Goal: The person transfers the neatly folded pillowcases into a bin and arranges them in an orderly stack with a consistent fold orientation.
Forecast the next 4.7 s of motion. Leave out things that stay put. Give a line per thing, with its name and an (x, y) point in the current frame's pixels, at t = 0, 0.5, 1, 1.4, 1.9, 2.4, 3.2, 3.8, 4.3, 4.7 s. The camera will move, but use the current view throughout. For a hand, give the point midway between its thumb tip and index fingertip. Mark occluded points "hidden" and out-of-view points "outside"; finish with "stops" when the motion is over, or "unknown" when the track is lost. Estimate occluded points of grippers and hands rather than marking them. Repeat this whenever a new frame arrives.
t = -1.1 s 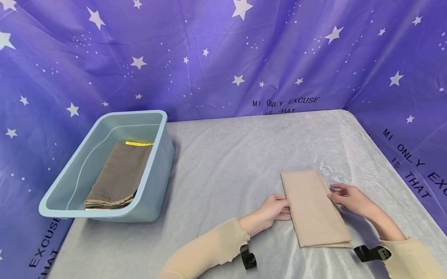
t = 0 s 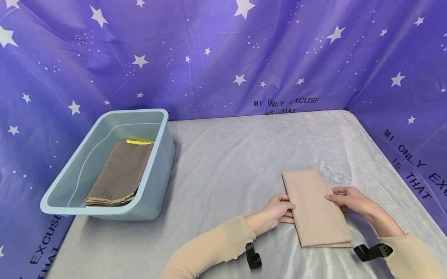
folded beige pillowcase: (315, 207) (312, 205) (306, 201) (299, 198) (290, 194) (276, 190) (257, 187) (244, 186) (231, 184) (223, 182)
left hand: (299, 204) (296, 203) (289, 199) (283, 195) (273, 190) (259, 187) (239, 185) (224, 183) (211, 182) (202, 179)
right hand: (331, 197) (329, 194) (323, 189) (320, 185) (311, 180) (298, 177) (279, 175) (266, 173) (253, 170) (245, 167)

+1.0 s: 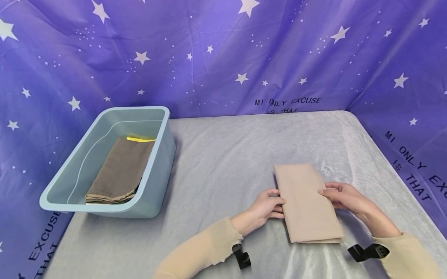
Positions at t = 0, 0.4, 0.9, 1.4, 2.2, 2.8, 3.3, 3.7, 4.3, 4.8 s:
folded beige pillowcase: (307, 201) (300, 198) (291, 193) (278, 190) (258, 186) (246, 185) (233, 183) (224, 181) (208, 175) hidden
left hand: (290, 198) (284, 194) (274, 190) (260, 186) (240, 184) (225, 182) (212, 181) (203, 178) (185, 171) unknown
right hand: (324, 190) (321, 185) (312, 181) (299, 177) (280, 174) (267, 172) (254, 169) (246, 166) (231, 157) unknown

